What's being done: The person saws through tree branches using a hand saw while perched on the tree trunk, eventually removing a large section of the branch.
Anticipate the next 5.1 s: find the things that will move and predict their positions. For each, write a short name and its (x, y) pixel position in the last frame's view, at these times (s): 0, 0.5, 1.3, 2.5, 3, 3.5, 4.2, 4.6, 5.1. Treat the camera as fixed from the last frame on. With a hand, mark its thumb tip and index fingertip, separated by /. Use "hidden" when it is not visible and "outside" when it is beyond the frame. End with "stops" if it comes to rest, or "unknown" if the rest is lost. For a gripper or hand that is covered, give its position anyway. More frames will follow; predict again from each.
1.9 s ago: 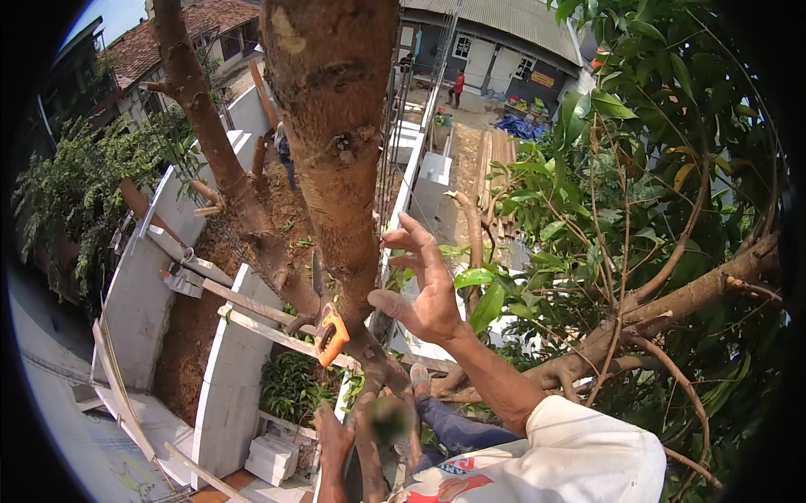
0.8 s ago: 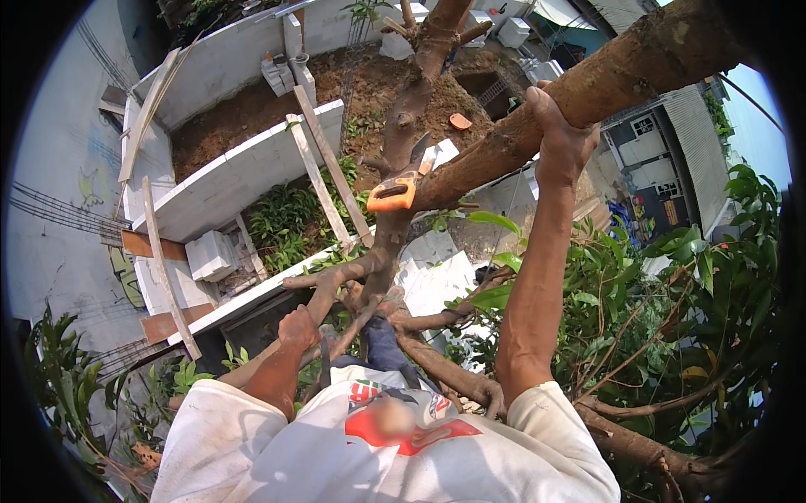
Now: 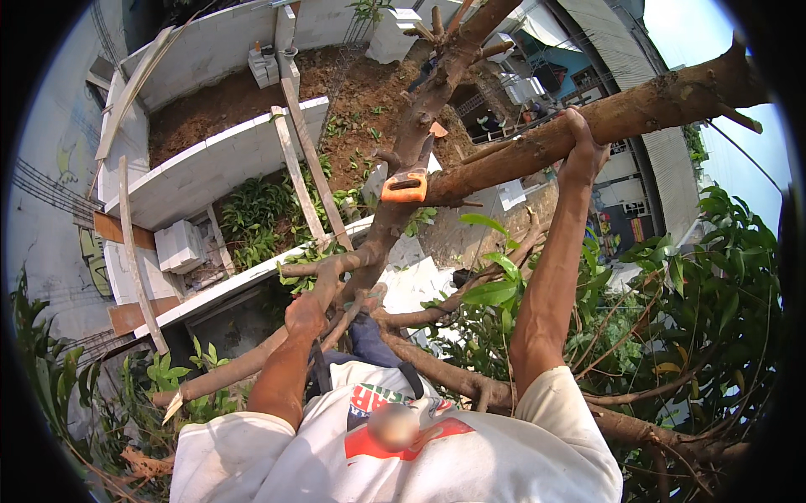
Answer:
left hand: (318, 320)/(309, 306) (313, 320)/(303, 302) (300, 315)/(290, 300) (300, 318)/(287, 302) (301, 319)/(289, 303) (302, 317)/(290, 301) (322, 306)/(297, 292) (384, 236)/(382, 198) (389, 207)/(392, 169)
right hand: (569, 114)/(579, 108) (567, 110)/(580, 110) (554, 109)/(589, 104) (557, 109)/(589, 105) (560, 110)/(590, 107) (555, 110)/(585, 105) (547, 135)/(577, 130) (421, 231)/(438, 221) (400, 181)/(419, 179)

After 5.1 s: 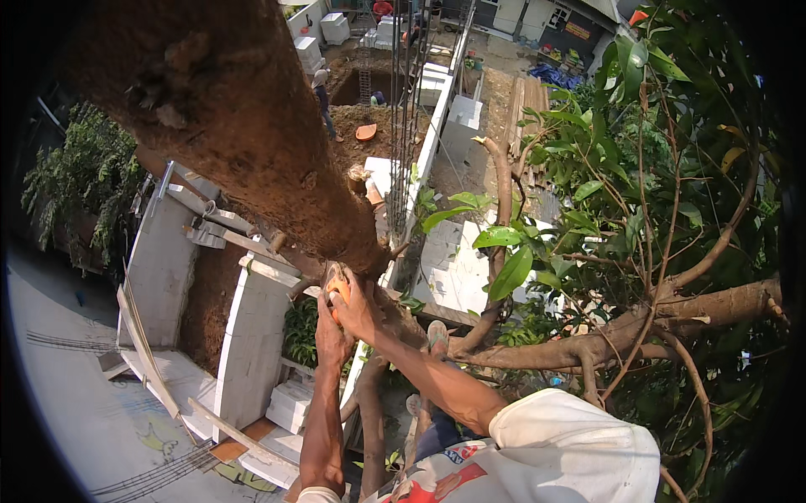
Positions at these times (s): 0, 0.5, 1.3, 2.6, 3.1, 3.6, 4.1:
hand saw with orange handle: (335, 277) (344, 273) (342, 255) (340, 256) (337, 275) (336, 270) (344, 285)
left hand: (351, 321)/(320, 292) (362, 311)/(342, 283) (360, 294)/(344, 262) (366, 303)/(343, 271) (364, 306)/(341, 278) (361, 305)/(340, 275) (374, 320)/(349, 288)
right hand: (335, 296)/(350, 269) (343, 280)/(352, 265) (351, 272)/(358, 252) (347, 277)/(355, 256) (343, 282)/(347, 265) (347, 279)/(351, 263) (361, 300)/(361, 278)

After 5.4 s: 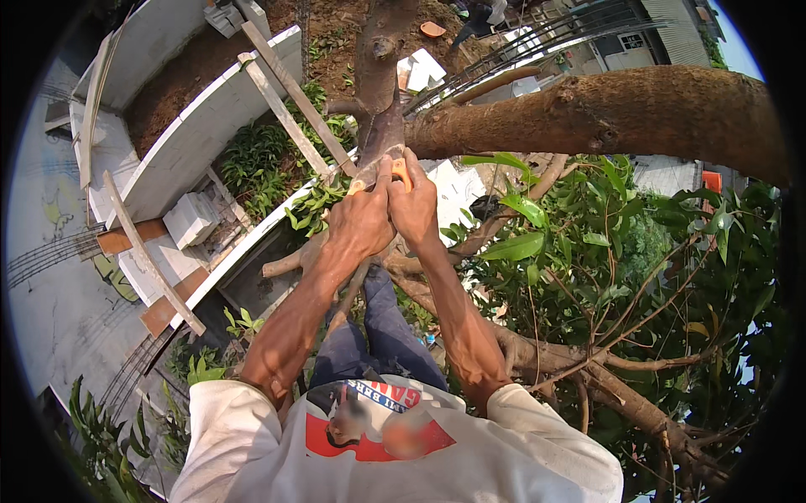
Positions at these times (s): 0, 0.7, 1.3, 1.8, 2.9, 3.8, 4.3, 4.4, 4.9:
hand saw with orange handle: (390, 148) (392, 117) (391, 133) (373, 172) (374, 129) (377, 124) (399, 104) (385, 121) (377, 156)
left hand: (385, 214)/(381, 161) (385, 180)/(380, 144) (381, 190)/(382, 148) (375, 241)/(375, 192) (369, 194)/(367, 162) (369, 185)/(371, 144) (388, 153)/(386, 137) (377, 181)/(382, 148) (368, 220)/(374, 179)
right hand: (396, 179)/(408, 150) (392, 141)/(400, 120) (389, 154)/(401, 132) (382, 208)/(396, 174) (377, 167)/(396, 138) (379, 152)/(400, 121) (395, 109)/(414, 93) (388, 151)/(403, 127) (374, 187)/(394, 157)

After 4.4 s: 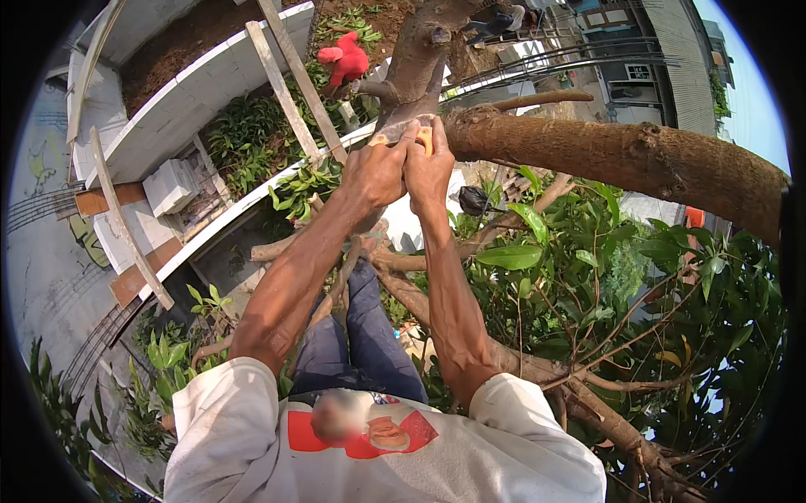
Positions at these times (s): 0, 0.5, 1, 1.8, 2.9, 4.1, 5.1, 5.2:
hand saw with orange handle: (414, 119) (400, 153) (382, 176) (412, 123) (383, 185) (391, 146) stops
left hand: (396, 180)/(406, 146) (381, 219)/(392, 177) (362, 254)/(371, 205) (397, 180)/(401, 136) (373, 251)/(379, 192) (323, 256)/(307, 209) (296, 313)/(280, 294) (295, 311)/(282, 295)
right hand: (414, 150)/(431, 128) (395, 186)/(418, 157) (379, 229)/(403, 191) (412, 145)/(427, 124) (382, 238)/(407, 198) unknown

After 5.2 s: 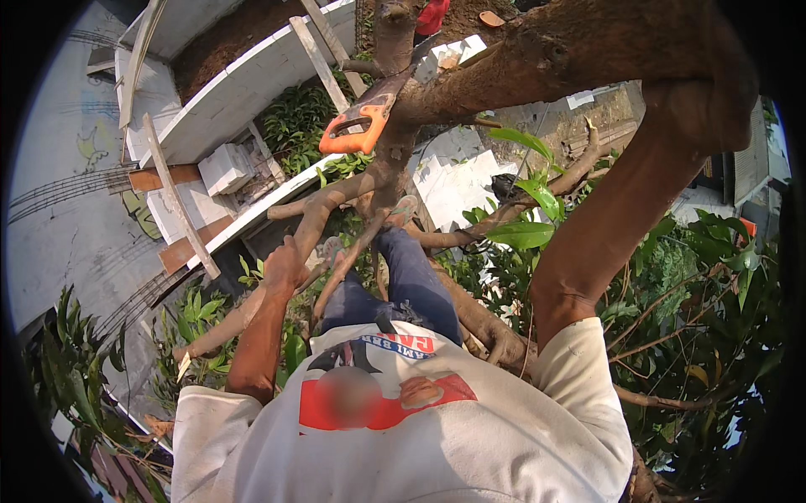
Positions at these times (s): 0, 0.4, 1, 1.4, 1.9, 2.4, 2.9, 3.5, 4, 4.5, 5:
left hand: (298, 263)/(289, 248) (302, 270)/(292, 249) (305, 269)/(295, 253) (308, 269)/(297, 251) (317, 256)/(313, 250) (303, 254)/(297, 246) (305, 261)/(296, 251) (311, 263)/(301, 249) (318, 260)/(312, 250) (331, 249)/(328, 241) (340, 244)/(337, 239)

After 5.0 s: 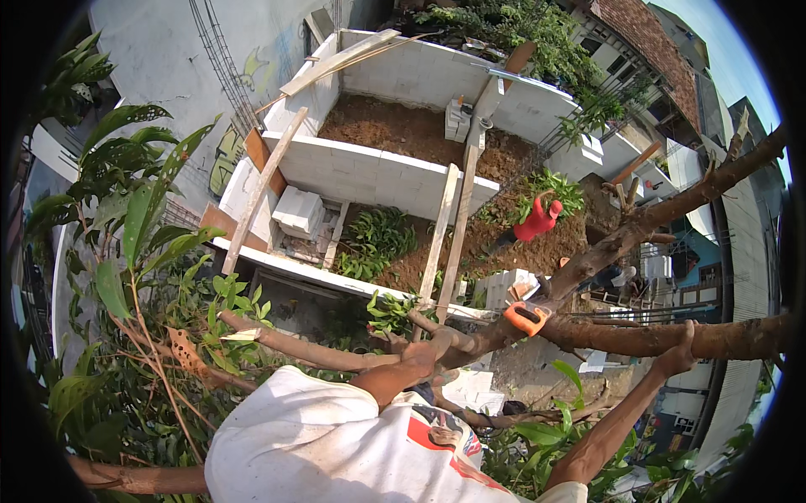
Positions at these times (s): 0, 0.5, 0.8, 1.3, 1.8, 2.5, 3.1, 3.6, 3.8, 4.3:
left hand: (423, 368)/(422, 364) (426, 366)/(424, 359) (422, 367)/(421, 359) (420, 369)/(419, 361) (424, 370)/(422, 359) (423, 371)/(421, 361) (412, 368)/(409, 355) (409, 366)/(405, 341) (408, 354)/(407, 324) (488, 330)/(511, 301)
right hand: (691, 323)/(696, 322) (692, 320)/(698, 318) (693, 317)/(698, 316) (691, 319)/(695, 317) (691, 316)/(694, 314) (694, 322)/(696, 320) (685, 315)/(693, 317) (684, 313)/(703, 325) (683, 312)/(707, 326) (559, 364)/(579, 364)

